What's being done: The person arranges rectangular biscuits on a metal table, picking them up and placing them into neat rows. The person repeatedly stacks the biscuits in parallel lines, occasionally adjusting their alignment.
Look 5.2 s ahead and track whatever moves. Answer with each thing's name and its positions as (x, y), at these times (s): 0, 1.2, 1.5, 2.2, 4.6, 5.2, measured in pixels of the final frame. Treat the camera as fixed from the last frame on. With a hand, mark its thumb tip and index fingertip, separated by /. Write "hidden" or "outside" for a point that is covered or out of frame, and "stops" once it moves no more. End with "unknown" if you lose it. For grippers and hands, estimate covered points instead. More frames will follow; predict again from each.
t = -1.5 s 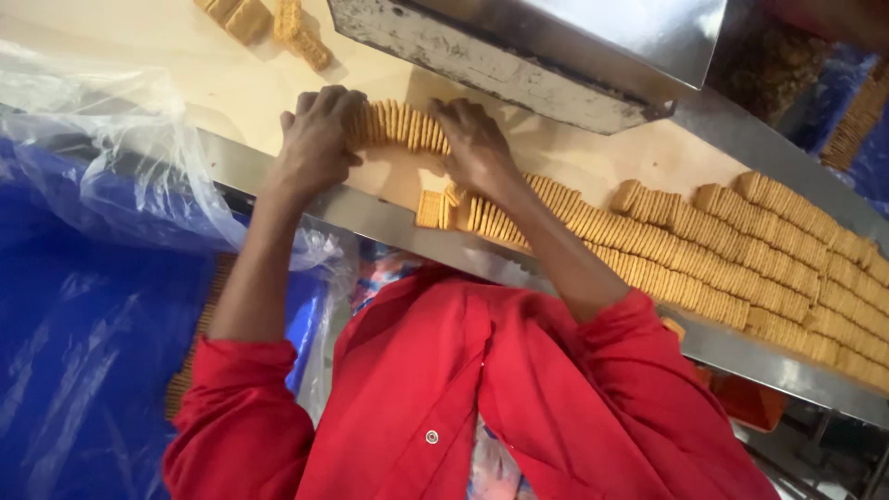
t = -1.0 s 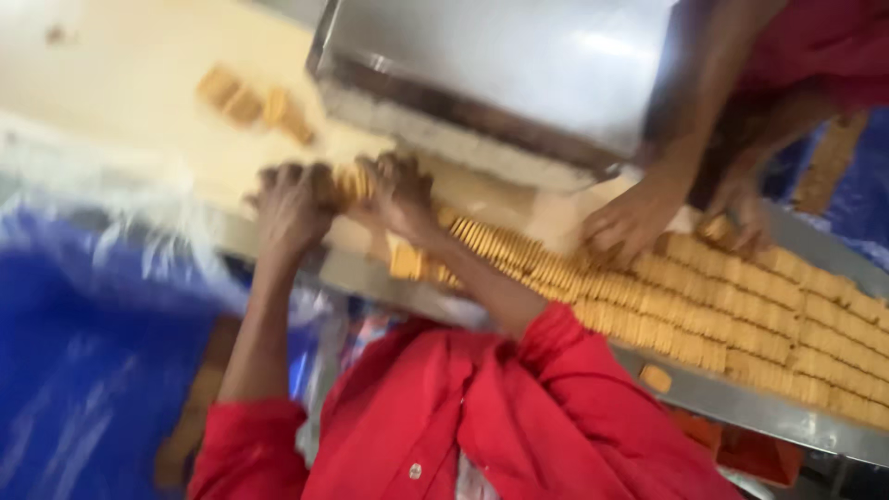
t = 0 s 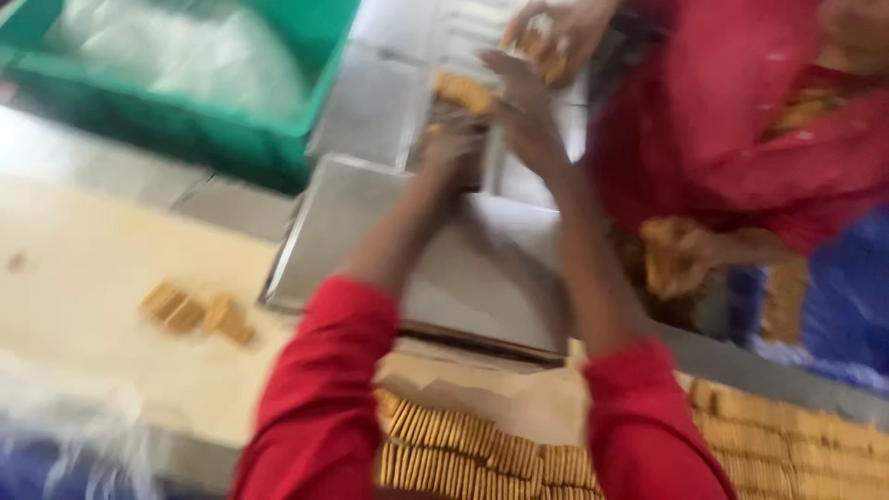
small bunch of biscuits: (174, 308) (304, 289) (320, 355) (346, 371) hidden hidden
row of biscuits: (424, 469) (424, 469) (424, 469) (404, 416) hidden hidden
small bunch of biscuits: hidden hidden (290, 251) (290, 251) (290, 251) (261, 250)
left hand: (476, 149)/(487, 126) (313, 300)/(308, 279) (326, 350)/(317, 327) (338, 395)/(349, 343) (228, 230)/(219, 216) (265, 264)/(250, 239)

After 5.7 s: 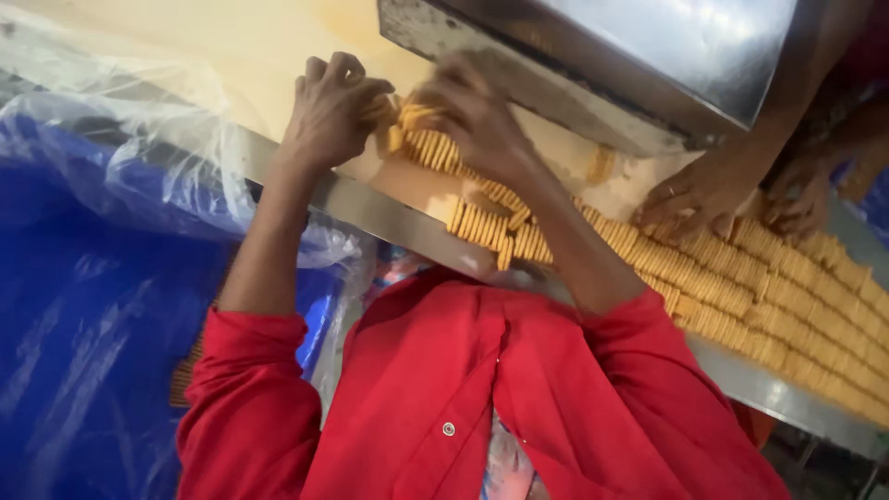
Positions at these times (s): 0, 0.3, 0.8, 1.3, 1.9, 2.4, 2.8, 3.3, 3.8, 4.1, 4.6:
stack of biscuits: (424, 139) (425, 130) (383, 112) (359, 96) outside outside hidden hidden hidden hidden hidden
stack of biscuits: (479, 163) (479, 163) (445, 132) (424, 102) outside outside hidden hidden hidden hidden hidden
row of biscuits: hidden hidden hidden hidden (656, 218) (656, 218) (656, 218) (530, 192) (459, 177) (442, 175) (492, 173)
left hand: (365, 115)/(385, 86) (368, 139)/(400, 86) (348, 133)/(371, 79) (374, 117)/(370, 66) outside outside unknown
right hand: (430, 119)/(427, 101) (520, 165)/(530, 133) (473, 167)/(471, 111) (384, 122)/(406, 54) outside outside (718, 70)/(721, 31) (383, 161)/(378, 132) (446, 211)/(468, 150) (438, 201)/(463, 150) (479, 199)/(490, 149)

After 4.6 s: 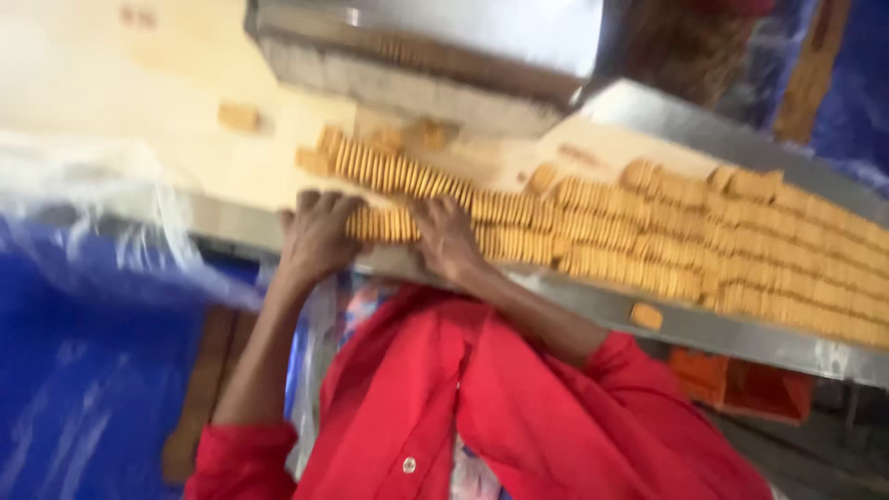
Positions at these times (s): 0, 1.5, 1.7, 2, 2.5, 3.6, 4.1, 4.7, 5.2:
stack of biscuits: (361, 164) (361, 164) (361, 164) (361, 164) (293, 163) (279, 166) outside outside hidden
stack of biscuits: (424, 182) (424, 182) (424, 182) (375, 190) (371, 185) (345, 172) outside hidden hidden
right hand: (416, 250)/(411, 206) (535, 92)/(544, 55) (488, 151)/(505, 107) (404, 204)/(397, 175) (389, 219)/(391, 168) (336, 197)/(318, 142) (455, 7)/outside outside (359, 206)/(346, 181)

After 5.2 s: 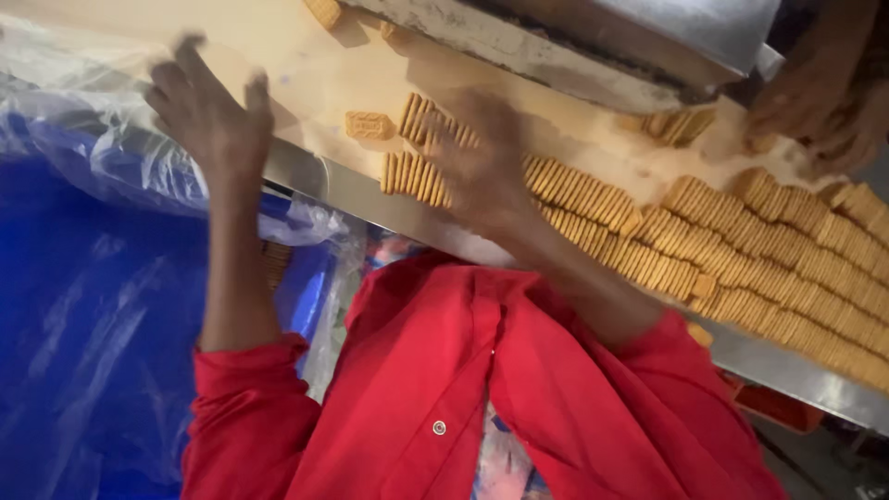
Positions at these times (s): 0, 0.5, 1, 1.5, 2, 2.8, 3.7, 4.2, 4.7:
stack of biscuits: (410, 175) (406, 157) (410, 153) (411, 155) (440, 108) outside hidden hidden hidden
stack of biscuits: (554, 219) (554, 219) (492, 190) (478, 175) (545, 148) outside hidden hidden hidden
stack of biscuits: hidden hidden (410, 86) (410, 86) (410, 86) (410, 86) (410, 86) (334, 61) (308, 75)
stack of biscuits: hidden hidden (479, 121) (479, 121) (479, 121) (479, 121) (479, 121) (420, 92) (386, 69)
left hand: (244, 79)/(195, 45) (357, 157)/(376, 112) (389, 178)/(400, 128) (398, 189)/(409, 137) (428, 140)/(436, 65) outside unknown
right hand: (427, 154)/(418, 122) (393, 90)/(375, 86) (503, 214)/(510, 175) (481, 210)/(492, 169) (517, 154)/(528, 85) outside outside (447, 132)/(450, 68) (379, 110)/(361, 40)

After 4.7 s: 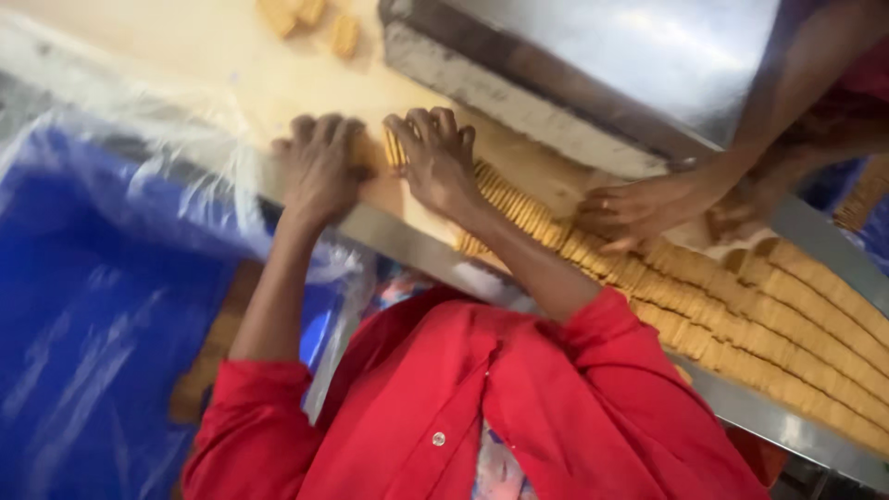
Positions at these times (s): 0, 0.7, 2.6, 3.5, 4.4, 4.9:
stack of biscuits: (340, 146) outside hidden hidden hidden hidden
stack of biscuits: (407, 143) outside hidden hidden hidden hidden
row of biscuits: hidden (522, 278) (522, 278) (579, 60) outside hidden
left hand: (367, 172)/(359, 126) outside (401, 172)/(428, 117) (524, 83)/(572, 15) outside (439, 72)/(430, 25)
right hand: (397, 174)/(387, 119) outside (617, 160)/(654, 136) (560, 131)/(586, 54) (694, 7)/outside (669, 81)/(663, 66)

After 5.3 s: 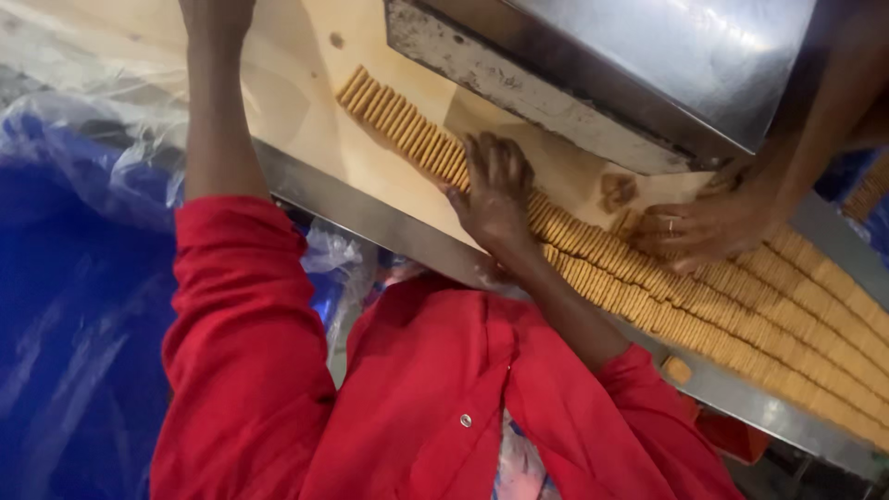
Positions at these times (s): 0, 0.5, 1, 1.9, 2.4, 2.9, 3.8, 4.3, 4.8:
stack of biscuits: (375, 106) (382, 145) (371, 150) outside outside hidden hidden hidden hidden
stack of biscuits: (436, 150) (443, 163) (421, 143) outside hidden hidden hidden hidden hidden
stack of biscuits: hidden hidden hidden (533, 217) (533, 217) (533, 217) (451, 217) (445, 216) outside
stack of biscuits: hidden hidden hidden (583, 246) (583, 246) (583, 246) (521, 240) (524, 244) outside
right hand: (449, 195)/(469, 144) (483, 178)/(498, 160) (422, 179)/(436, 124) outside outside (664, 135)/(682, 121) (489, 265)/(502, 231) (503, 258)/(516, 209) (582, 28)/outside

